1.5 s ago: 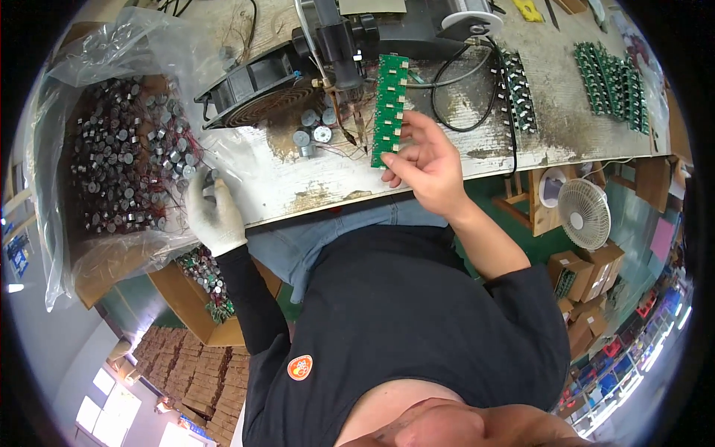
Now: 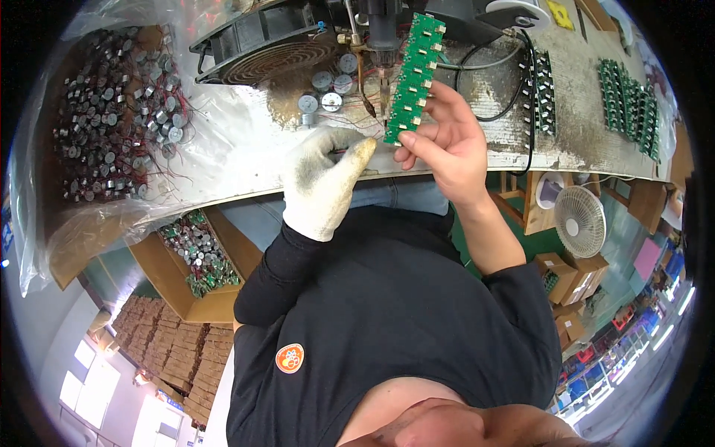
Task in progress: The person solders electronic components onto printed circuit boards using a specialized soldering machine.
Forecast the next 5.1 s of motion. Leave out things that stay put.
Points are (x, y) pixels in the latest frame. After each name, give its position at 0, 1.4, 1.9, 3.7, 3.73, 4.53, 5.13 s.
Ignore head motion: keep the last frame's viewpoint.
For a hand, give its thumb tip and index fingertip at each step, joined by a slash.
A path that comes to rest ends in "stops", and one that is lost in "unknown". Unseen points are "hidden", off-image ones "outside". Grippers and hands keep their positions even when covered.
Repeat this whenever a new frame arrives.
green circuit board strip: (414, 78) (420, 77) (416, 77) (432, 174) (431, 183) (174, 208) (156, 163)
left hand: (365, 146)/(359, 148) (368, 146)/(368, 143) (365, 137)/(365, 137) (379, 202)/(372, 184) (385, 202)/(377, 183) (196, 202)/(198, 171) (164, 160)/(174, 137)
right hand: (408, 137)/(422, 82) (407, 134)/(425, 79) (404, 136)/(422, 79) (416, 222)/(432, 173) (415, 232)/(432, 187) (207, 180)/(209, 182) (171, 127)/(174, 138)

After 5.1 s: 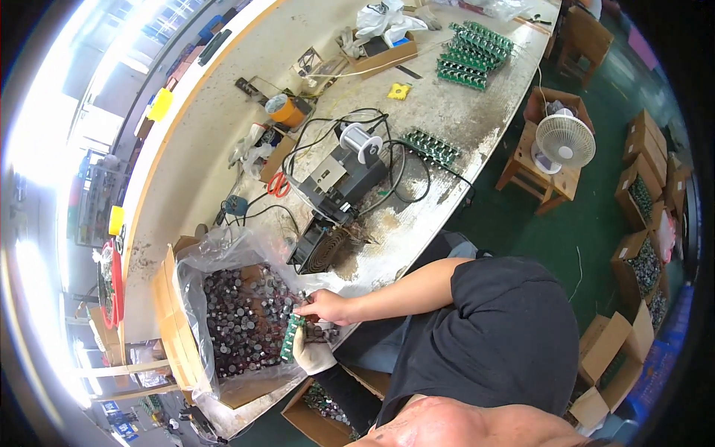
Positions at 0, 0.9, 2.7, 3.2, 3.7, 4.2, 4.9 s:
green circuit board strip: (293, 333) (295, 326) (307, 312) (308, 404) hidden hidden hidden
left hand: (297, 330)/(297, 317) (301, 334)/(296, 323) (307, 320)/(301, 311) (307, 395)/(307, 394) (343, 402)/(347, 404) (270, 305)/(262, 305) (249, 306)/(246, 303)
right hand: (293, 310)/(298, 316) (292, 314)/(297, 317) (315, 330)/(299, 308) (344, 333)/(323, 319) (377, 335)/(366, 330) (408, 331)/(401, 326) (430, 257)/(426, 257)

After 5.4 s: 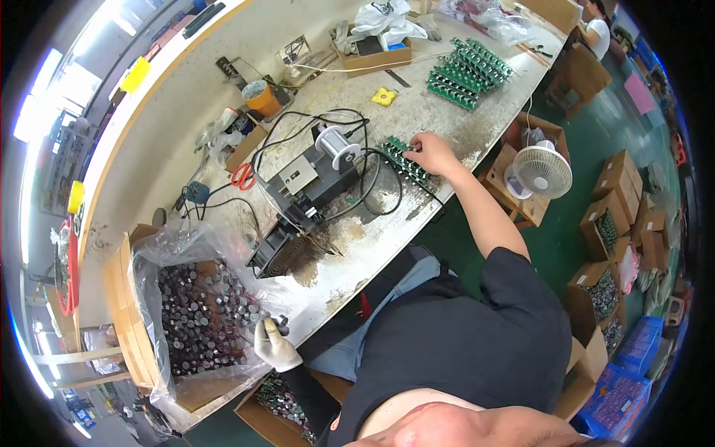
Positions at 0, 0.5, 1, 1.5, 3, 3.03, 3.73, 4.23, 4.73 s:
green circuit board strip: (404, 163) (419, 186) (385, 249) (382, 267) (376, 274) (376, 275) (377, 273) (375, 277) (375, 254)
round silver component with wires: (283, 327) (292, 324) (308, 305) (338, 292) hidden hidden hidden hidden (309, 269)
left hand: (266, 319)/(270, 315) (277, 317)/(280, 312) (301, 300)/(299, 295) (333, 281)/(336, 282) (345, 268)/(348, 271) (345, 268)/(348, 272) (347, 266)/(349, 270) (345, 272)/(344, 273) (269, 313)/(258, 311)
right hand: (406, 156)/(414, 147) (413, 196)/(405, 179) (377, 247)/(375, 233) (376, 262)/(373, 249) (371, 271)/(367, 258) (371, 271)/(368, 258) (372, 271)/(368, 257) (370, 272)/(366, 258) (369, 259)/(362, 236)

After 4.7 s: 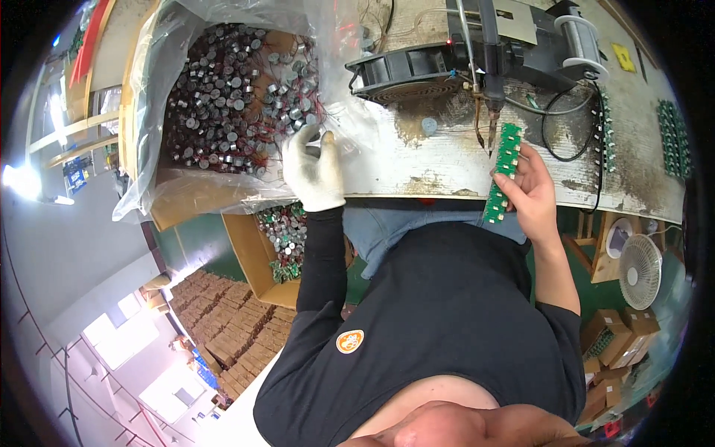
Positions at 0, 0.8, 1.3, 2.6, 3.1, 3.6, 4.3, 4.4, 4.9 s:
green circuit board strip: (504, 173) (503, 171) (505, 172) (504, 171) (499, 174) (491, 181) stops
round silver component with wires: hidden hidden hidden (371, 139) (401, 143) (420, 149) (426, 145) (427, 144) (431, 141)
left hand: (331, 137)/(318, 127) (377, 167)/(374, 157) (332, 135)/(309, 135) (387, 153)/(375, 137) (441, 165)/(440, 155) (469, 172)/(466, 170) (476, 167)/(472, 170) stops
right hand: (500, 177)/(510, 143) (499, 175)/(508, 143) (501, 176)/(510, 144) (500, 174)/(508, 142) (498, 183)/(507, 147) (494, 193)/(501, 155) stops

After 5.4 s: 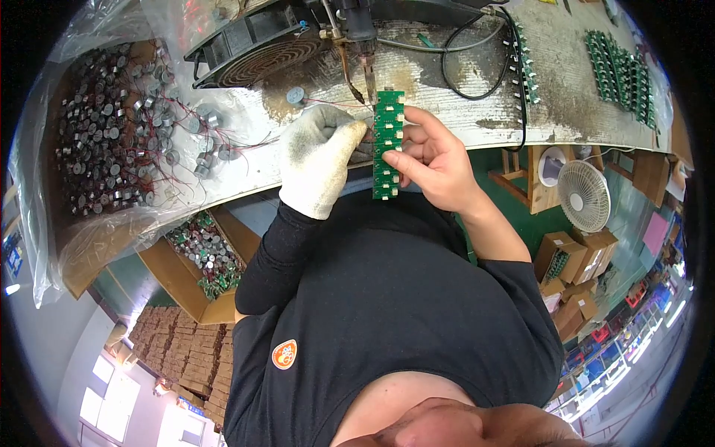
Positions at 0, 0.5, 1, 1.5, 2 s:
green circuit board strip: (388, 144) (388, 143) (388, 142) (399, 117) (397, 115)
left hand: (357, 126)/(357, 128) (358, 124)/(357, 126) (343, 141)/(325, 122) (230, 177)/(217, 160) (240, 154)/(236, 146)
right hand: (391, 158)/(394, 114) (393, 157)/(393, 112) (392, 154)/(397, 109) (394, 137)/(408, 84) (391, 137)/(403, 86)

